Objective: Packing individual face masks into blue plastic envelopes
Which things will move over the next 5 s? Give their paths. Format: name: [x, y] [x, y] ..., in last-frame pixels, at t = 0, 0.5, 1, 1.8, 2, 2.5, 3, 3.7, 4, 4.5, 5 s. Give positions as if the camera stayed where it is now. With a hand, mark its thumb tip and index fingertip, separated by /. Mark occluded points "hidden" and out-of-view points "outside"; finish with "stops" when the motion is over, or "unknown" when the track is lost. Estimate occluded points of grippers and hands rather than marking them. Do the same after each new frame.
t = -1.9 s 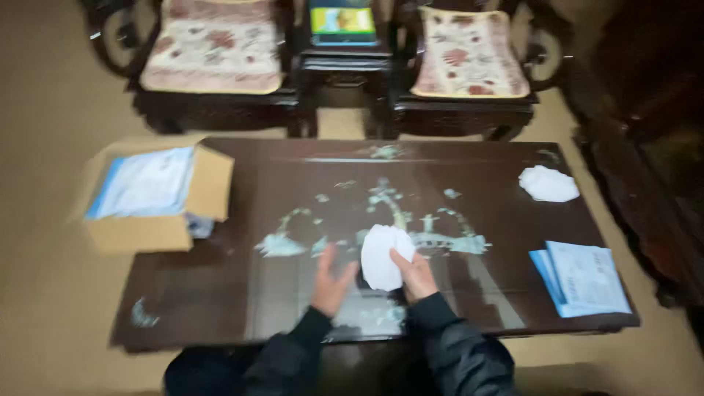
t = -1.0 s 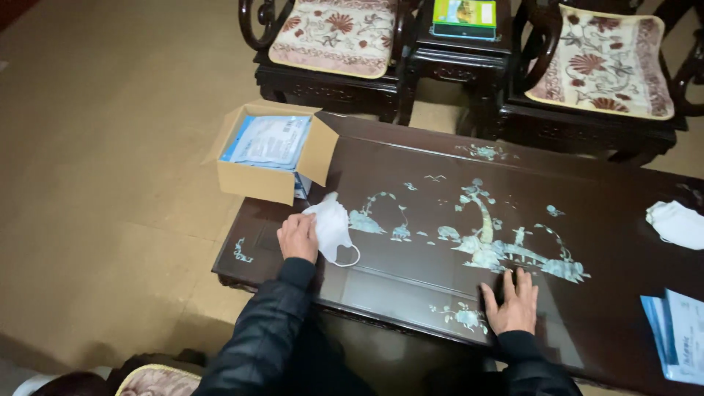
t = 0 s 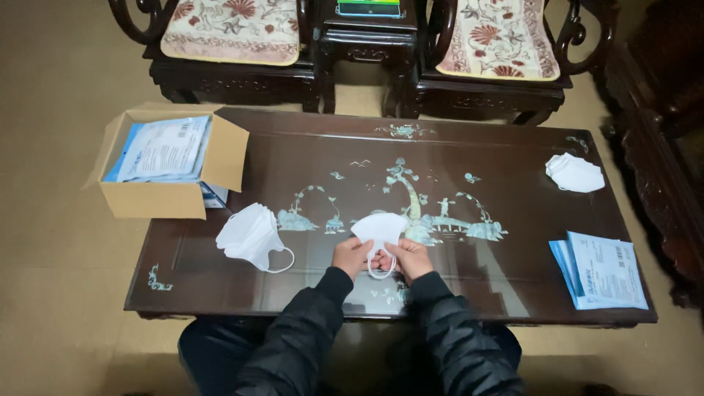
blue plastic envelope: [607, 271] [607, 271] [607, 271] [503, 228] [417, 228] [411, 225] [413, 233] [405, 245] stops
white folded face mask: [380, 230] [382, 240] [365, 249] [371, 252] [371, 252] [371, 254] [382, 254] hidden hidden hidden hidden
left hand: [376, 241]/[372, 242] [371, 248]/[369, 243] [369, 240]/[359, 241] [372, 244]/[366, 243] [373, 244]/[366, 242] [371, 245]/[366, 242] [379, 251]/[377, 248] [399, 237]/[391, 242] [396, 253]/[386, 259] [392, 247]/[385, 250] [390, 244]/[381, 251]
right hand: [381, 244]/[384, 247] [398, 238]/[391, 246] [443, 239]/[450, 231] [478, 252]/[478, 251] [415, 244]/[419, 245] [396, 252]/[402, 243] [400, 249]/[403, 251] [402, 248]/[407, 230] [401, 251]/[406, 229] [396, 251]/[403, 230] [394, 253]/[398, 233]

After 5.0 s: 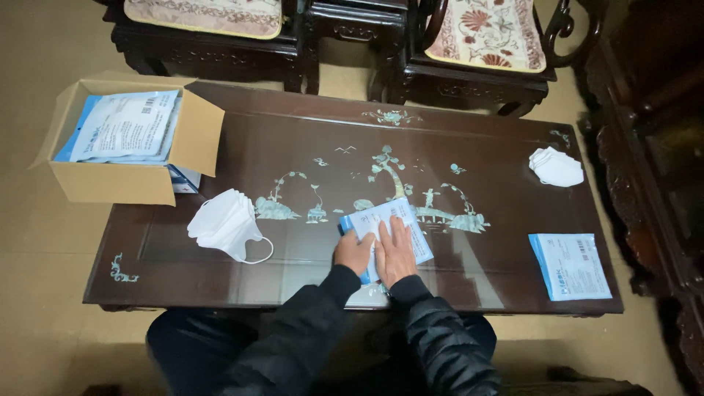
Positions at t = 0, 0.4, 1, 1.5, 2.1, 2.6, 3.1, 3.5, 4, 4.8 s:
blue plastic envelope: [385, 239] [404, 236] [465, 234] [462, 234] [462, 234] [462, 234] [462, 234] [462, 234] [456, 231] [384, 242]
white folded face mask: hidden hidden hidden [222, 208] [356, 214] [351, 216] [348, 233] [346, 234] [358, 238] [348, 240]
left hand: [373, 234]/[364, 241] [309, 236]/[308, 225] [216, 222]/[195, 207] [224, 215]/[223, 210] [355, 228]/[346, 226] [348, 234]/[346, 230] [326, 214]/[343, 220] [347, 228]/[341, 227] [358, 231]/[351, 233] [343, 237]/[343, 244]
right hand: [376, 243]/[381, 222] [381, 241]/[385, 222] [448, 230]/[458, 217] [448, 231]/[473, 218] [361, 226]/[361, 229] [357, 233]/[357, 234] [362, 231]/[369, 225] [439, 225]/[448, 219] [427, 238]/[433, 238] [381, 240]/[391, 227]

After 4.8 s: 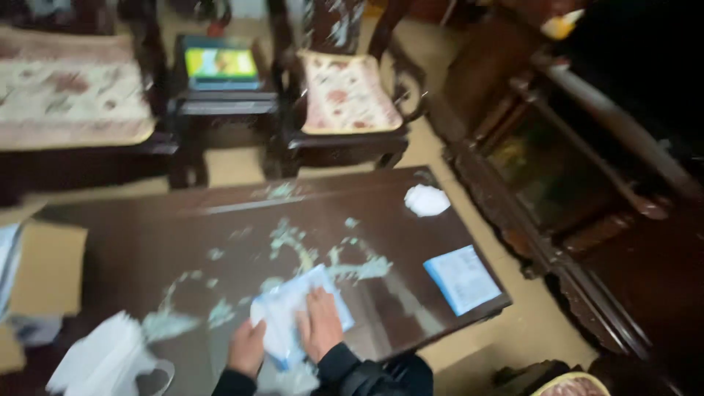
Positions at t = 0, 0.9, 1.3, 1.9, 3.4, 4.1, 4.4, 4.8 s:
blue plastic envelope: [303, 314] [304, 306] [306, 307] [305, 309] [371, 284] [366, 285] stops
white folded face mask: hidden hidden hidden hidden hidden [162, 327] [262, 305] [267, 301]
left hand: [263, 322]/[265, 330] [293, 316]/[287, 319] [297, 310]/[291, 308] [283, 315]/[266, 312] [105, 361]/[72, 345] [142, 347]/[135, 340] [249, 308]/[241, 311] [263, 313]/[262, 316]
right hand: [300, 313]/[307, 296] [306, 310]/[311, 290] [304, 311]/[308, 288] [292, 317]/[298, 292] [361, 286]/[362, 271] [356, 285]/[367, 266] [271, 310]/[273, 313] [274, 314]/[278, 318]

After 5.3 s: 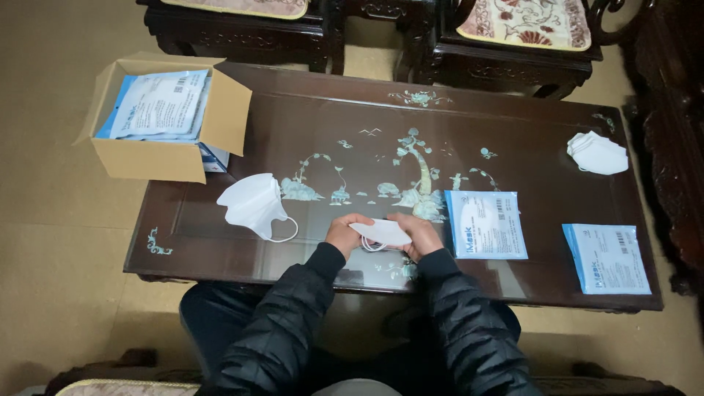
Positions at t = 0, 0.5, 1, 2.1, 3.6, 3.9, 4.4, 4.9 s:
blue plastic envelope: [485, 224] [485, 224] [487, 225] [409, 227] [427, 226] [490, 229] [501, 232] [501, 232]
left hand: [370, 225]/[372, 223] [377, 214]/[372, 214] [376, 216]/[371, 215] [405, 219]/[395, 221] [353, 221]/[348, 212] [264, 216]/[263, 200] [224, 203]/[200, 192] [228, 205]/[225, 178]
right hand: [394, 218]/[389, 217] [456, 208]/[469, 201] [457, 227]/[465, 228] [407, 226]/[417, 205] [413, 227]/[420, 208] [473, 228]/[481, 212] [486, 227]/[492, 214] [486, 228]/[493, 213]

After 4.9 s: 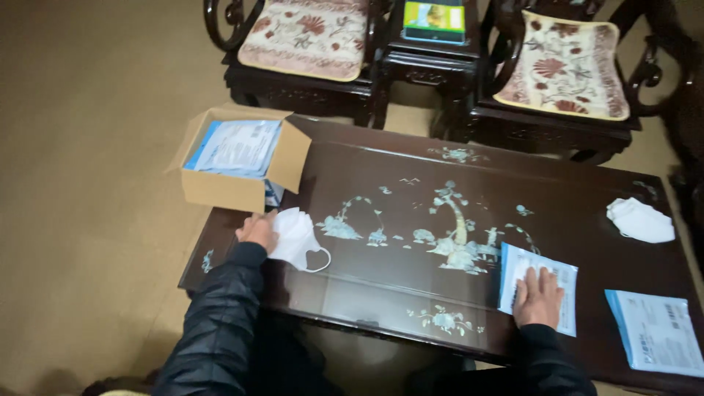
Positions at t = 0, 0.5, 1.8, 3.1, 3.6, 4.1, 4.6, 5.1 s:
blue plastic envelope: [538, 288] [538, 288] [538, 288] [538, 288] [538, 288] [538, 288] [534, 286] [471, 270]
white folded face mask: hidden hidden hidden [417, 246] [413, 253] [408, 262] [413, 267] [429, 273]
left hand: [276, 233]/[276, 209] [274, 233]/[276, 215] [275, 233]/[274, 224] [413, 258]/[402, 258] [406, 263]/[408, 260] [418, 259]/[409, 258] [421, 265]/[411, 264] [426, 272]/[420, 272]
right hand: [521, 282]/[529, 268] [520, 281]/[528, 267] [523, 284]/[529, 271] [426, 251]/[425, 258] [425, 266]/[426, 266] [429, 262]/[437, 259] [494, 276]/[517, 271] [458, 276]/[459, 276]

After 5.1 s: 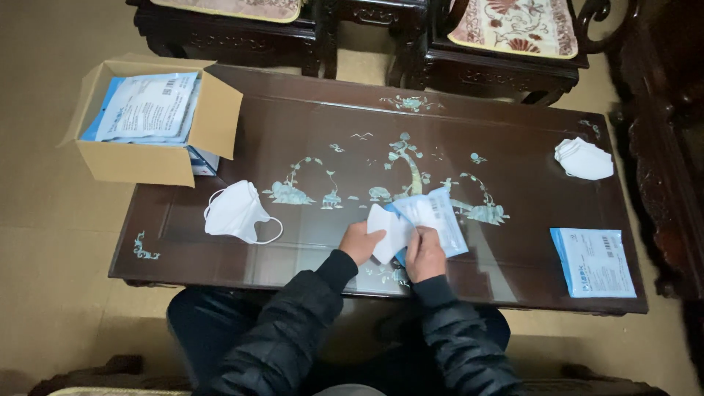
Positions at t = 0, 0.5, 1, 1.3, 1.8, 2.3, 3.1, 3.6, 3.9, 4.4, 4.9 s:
blue plastic envelope: [427, 225] [408, 229] [410, 227] [408, 228] [407, 229] [465, 228] [486, 232] stops
white folded face mask: hidden hidden hidden hidden hidden hidden hidden hidden [285, 201] [374, 210] [372, 206]
left hand: [384, 231]/[378, 232] [377, 216]/[373, 222] [405, 226]/[394, 227] [394, 229]/[387, 229] [386, 230]/[378, 237] [248, 196]/[241, 191] [232, 219]/[209, 206] [232, 218]/[213, 205] [269, 209]/[265, 204] [371, 224]/[362, 223] [366, 223]/[363, 223]
right hand: [414, 232]/[416, 232] [406, 226]/[415, 211] [407, 229]/[417, 207] [403, 230]/[413, 207] [395, 230]/[405, 210] [451, 223]/[461, 208] [471, 227]/[480, 215] [473, 227]/[481, 214] [471, 219]/[491, 209] [378, 218]/[377, 223] [375, 224]/[375, 226]

